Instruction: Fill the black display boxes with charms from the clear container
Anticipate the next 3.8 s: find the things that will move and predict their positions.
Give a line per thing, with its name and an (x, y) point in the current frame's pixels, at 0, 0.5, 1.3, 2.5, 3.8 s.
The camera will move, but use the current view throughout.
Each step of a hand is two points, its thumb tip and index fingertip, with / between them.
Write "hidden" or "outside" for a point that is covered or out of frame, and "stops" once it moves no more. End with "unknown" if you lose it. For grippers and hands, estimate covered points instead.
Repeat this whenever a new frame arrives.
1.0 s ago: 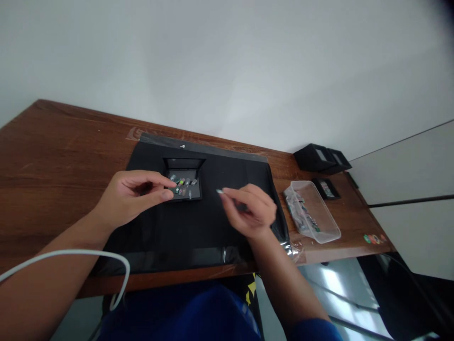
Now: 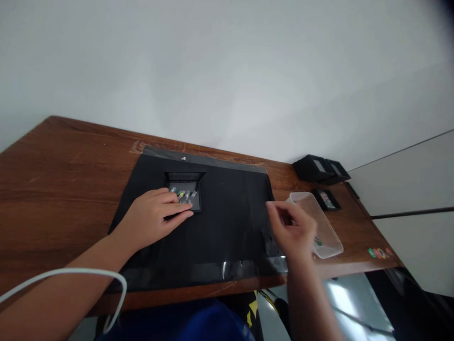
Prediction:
left hand: (190, 209)/(191, 208) (169, 190)/(163, 193) (170, 182)/(172, 174) (173, 206)/(173, 183) (179, 212)/(176, 173)
right hand: (268, 202)/(267, 205) (211, 191)/(204, 192) (186, 211)/(185, 207) (189, 213)/(196, 177) (195, 210)/(206, 170)

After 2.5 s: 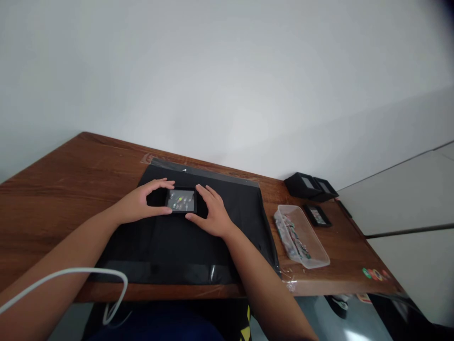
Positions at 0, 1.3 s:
left hand: (171, 209)/(173, 190) (176, 216)/(177, 181)
right hand: (184, 217)/(194, 186) (190, 213)/(203, 180)

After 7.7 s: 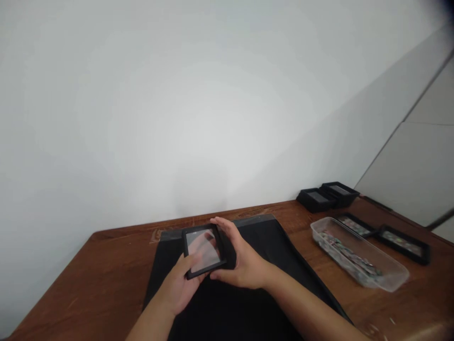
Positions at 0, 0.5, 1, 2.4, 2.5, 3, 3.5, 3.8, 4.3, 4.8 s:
black display box with clear window: (204, 249) (203, 263) (218, 249) (202, 249) (213, 252) (213, 250) (216, 252) (215, 252) (219, 252) (223, 266)
left hand: (199, 250)/(211, 231) (216, 261)/(186, 234) (224, 280)/(195, 228) (196, 246)/(217, 238) (197, 242)/(220, 245) (203, 240)/(228, 245) (225, 257)/(217, 241) (226, 261)/(216, 246) (222, 262)/(211, 231) (226, 281)/(215, 259)
right hand: (211, 285)/(214, 219) (229, 323)/(204, 236) (216, 313)/(210, 234) (212, 304)/(215, 222) (212, 294)/(216, 219) (213, 267)/(211, 228) (216, 277)/(213, 229) (221, 276)/(214, 234) (234, 230)/(230, 232) (230, 226)/(231, 228)

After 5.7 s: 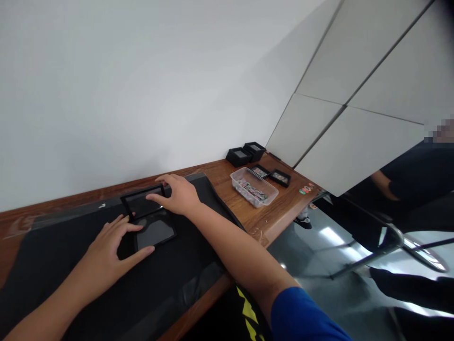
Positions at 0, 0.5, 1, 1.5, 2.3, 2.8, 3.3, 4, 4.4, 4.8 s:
black display box with clear window: (154, 231) (137, 209) stops
small green charm: hidden hidden hidden hidden (182, 198) (132, 212) (140, 220) (141, 222) (145, 229) (150, 227)
left hand: (149, 245)/(141, 229) (151, 243)/(142, 227) (146, 241)/(140, 227) (142, 241)/(140, 226) (139, 233)/(137, 221) (128, 222)/(125, 208) (135, 223)/(140, 218) (135, 225)/(143, 222) (139, 223)/(151, 221) (144, 222)/(153, 222)
right hand: (143, 198)/(153, 184) (243, 180)/(241, 177) (242, 193)/(243, 189) (246, 185)/(246, 181) (179, 209)/(191, 181) (136, 211)/(145, 192) (136, 219)/(147, 202) (137, 226)/(144, 206) (137, 229)/(145, 207) (137, 232)/(147, 212)

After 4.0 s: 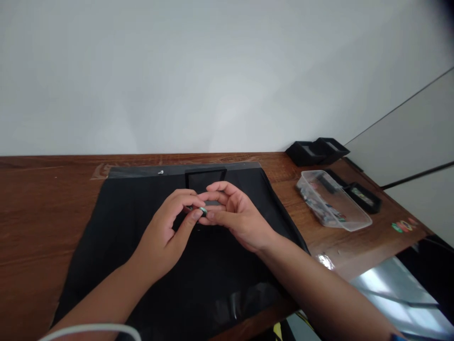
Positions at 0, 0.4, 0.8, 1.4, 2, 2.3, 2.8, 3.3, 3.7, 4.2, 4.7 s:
small green charm: (204, 210) (207, 220) (209, 218) (207, 217) (212, 218) (212, 219) hidden hidden hidden (195, 219) (194, 215)
left hand: (195, 210)/(203, 209) (200, 210)/(212, 211) (204, 210)/(211, 211) (206, 210)/(207, 217) (210, 218)/(212, 202) (214, 221)/(213, 204) (208, 230)/(204, 210) (192, 222)/(195, 222) (200, 209)/(200, 211) (195, 223)/(192, 219) (191, 217)/(189, 218)
right hand: (204, 217)/(209, 192) (202, 219)/(208, 193) (199, 220)/(207, 198) (201, 216)/(205, 208) (209, 208)/(210, 217) (209, 210)/(210, 220) (216, 198)/(220, 206) (211, 198)/(218, 202) (213, 211)/(206, 211) (212, 215)/(202, 212) (194, 235)/(191, 236)

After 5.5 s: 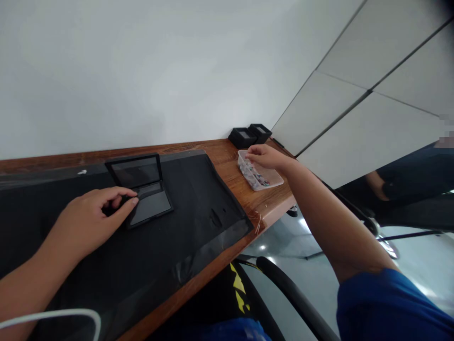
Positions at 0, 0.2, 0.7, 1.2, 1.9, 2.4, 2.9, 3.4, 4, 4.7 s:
small silvery charm: hidden hidden hidden (251, 154) (225, 159) (145, 192) (151, 194) (156, 195) (150, 199) (146, 201)
right hand: (246, 156)/(245, 161) (250, 172)/(244, 169) (248, 168)/(246, 167) (251, 153)/(251, 152) (224, 160)/(225, 157) (148, 191)/(145, 192) (158, 188)/(150, 192) (166, 198)/(151, 185) (153, 202)/(137, 191) (143, 197)/(135, 195)

